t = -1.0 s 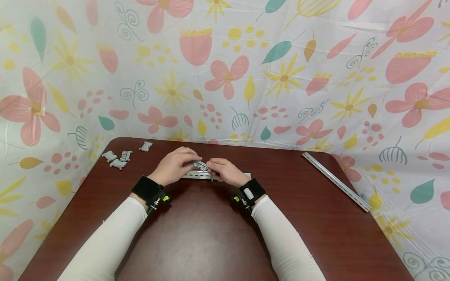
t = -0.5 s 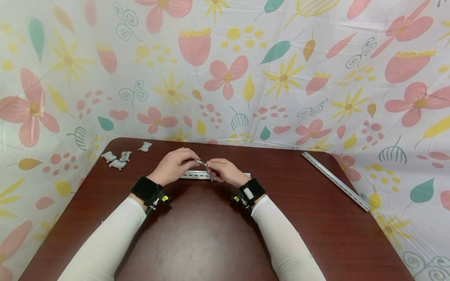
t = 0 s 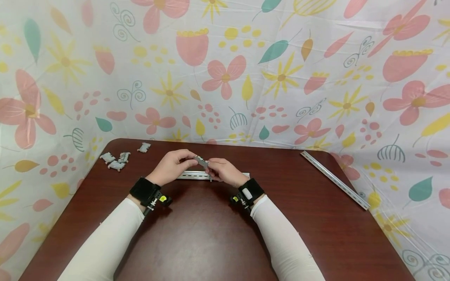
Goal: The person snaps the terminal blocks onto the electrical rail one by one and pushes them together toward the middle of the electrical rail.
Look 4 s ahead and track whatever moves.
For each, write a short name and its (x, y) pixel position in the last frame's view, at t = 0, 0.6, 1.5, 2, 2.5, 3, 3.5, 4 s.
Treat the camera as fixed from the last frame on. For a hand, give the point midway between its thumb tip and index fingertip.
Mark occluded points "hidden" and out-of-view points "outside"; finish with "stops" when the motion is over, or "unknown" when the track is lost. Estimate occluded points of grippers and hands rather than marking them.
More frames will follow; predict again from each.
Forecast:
gray terminal block: (202, 162) (200, 164) (201, 166) (204, 166) (213, 162) (217, 166) (217, 170) (216, 171)
left hand: (205, 162) (204, 161) (207, 166) (204, 167) (203, 176) stops
right hand: (214, 166) (213, 163) (212, 172) (215, 170) (224, 165) (228, 166) (227, 169) (226, 169)

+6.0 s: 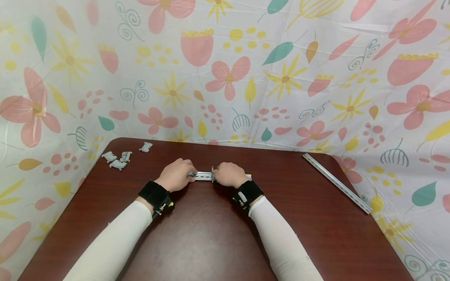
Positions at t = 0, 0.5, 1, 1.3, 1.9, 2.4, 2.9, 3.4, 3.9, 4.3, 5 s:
gray terminal block: (146, 147) (146, 147) (146, 147) (146, 147) (146, 147) (146, 147) (146, 147) (146, 147) (148, 145) (148, 148) (152, 157)
left hand: (203, 178) (202, 178) (202, 179) (202, 179) (202, 178) (202, 179) (201, 177) (180, 161) (162, 154) (161, 159) (160, 158)

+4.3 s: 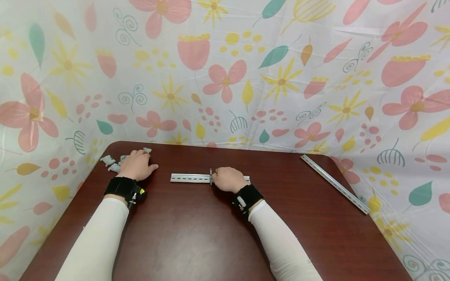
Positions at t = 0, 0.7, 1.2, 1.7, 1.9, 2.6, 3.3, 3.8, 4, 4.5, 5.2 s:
gray terminal block: (146, 151) (150, 159) (150, 160) (154, 160) (158, 158) (177, 152) (197, 158) (202, 164) (203, 164) stops
left hand: (160, 162) (158, 161) (156, 166) (157, 166) (164, 163) (184, 153) (205, 161) (211, 166) (212, 167) (210, 164) (208, 168)
right hand: (223, 180) (222, 180) (222, 179) (222, 179) (222, 179) (222, 172) (217, 165) (215, 165) (215, 166) (216, 165) (218, 163)

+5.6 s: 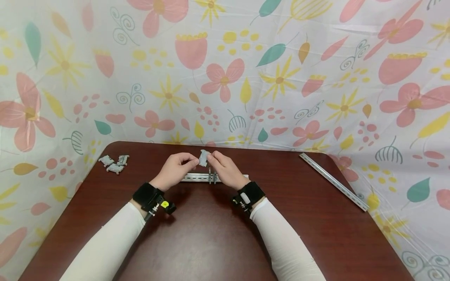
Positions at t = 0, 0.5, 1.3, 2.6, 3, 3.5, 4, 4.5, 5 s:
gray terminal block: (204, 158) (206, 159) (211, 160) (223, 170) (222, 173) stops
left hand: (206, 163) (207, 165) (209, 169) (202, 180) stops
right hand: (216, 160) (216, 162) (223, 160) (230, 170) (230, 172) (230, 173) (228, 174) stops

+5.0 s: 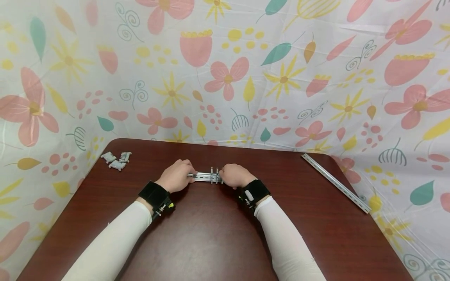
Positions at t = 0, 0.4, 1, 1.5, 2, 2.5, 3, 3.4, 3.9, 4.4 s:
left hand: (202, 179) (202, 179) (202, 179) (202, 178) (202, 179) (203, 179) (203, 178) (202, 177) (188, 165) (188, 177)
right hand: (229, 177) (230, 178) (228, 175) (229, 175) (226, 175) (223, 175) (222, 174) (228, 172) (241, 165) (245, 179)

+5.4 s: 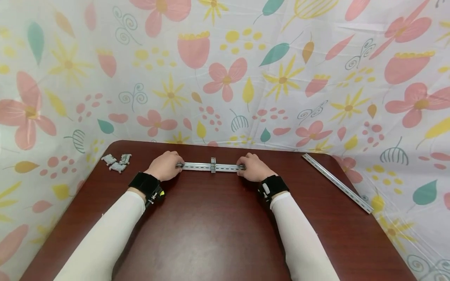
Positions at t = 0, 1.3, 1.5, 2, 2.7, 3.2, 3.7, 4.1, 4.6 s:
slotted metal rail: (212, 167) (213, 153) stops
gray terminal block: (213, 165) (213, 151) stops
gray terminal block: (214, 165) (215, 151) stops
gray terminal block: (212, 165) (212, 151) stops
left hand: (189, 168) (192, 153) (192, 153) (195, 151) (240, 166) (274, 189) (297, 209) stops
right hand: (244, 170) (243, 154) (243, 154) (246, 154) (287, 162) (325, 172) (343, 183) (349, 187) (350, 191)

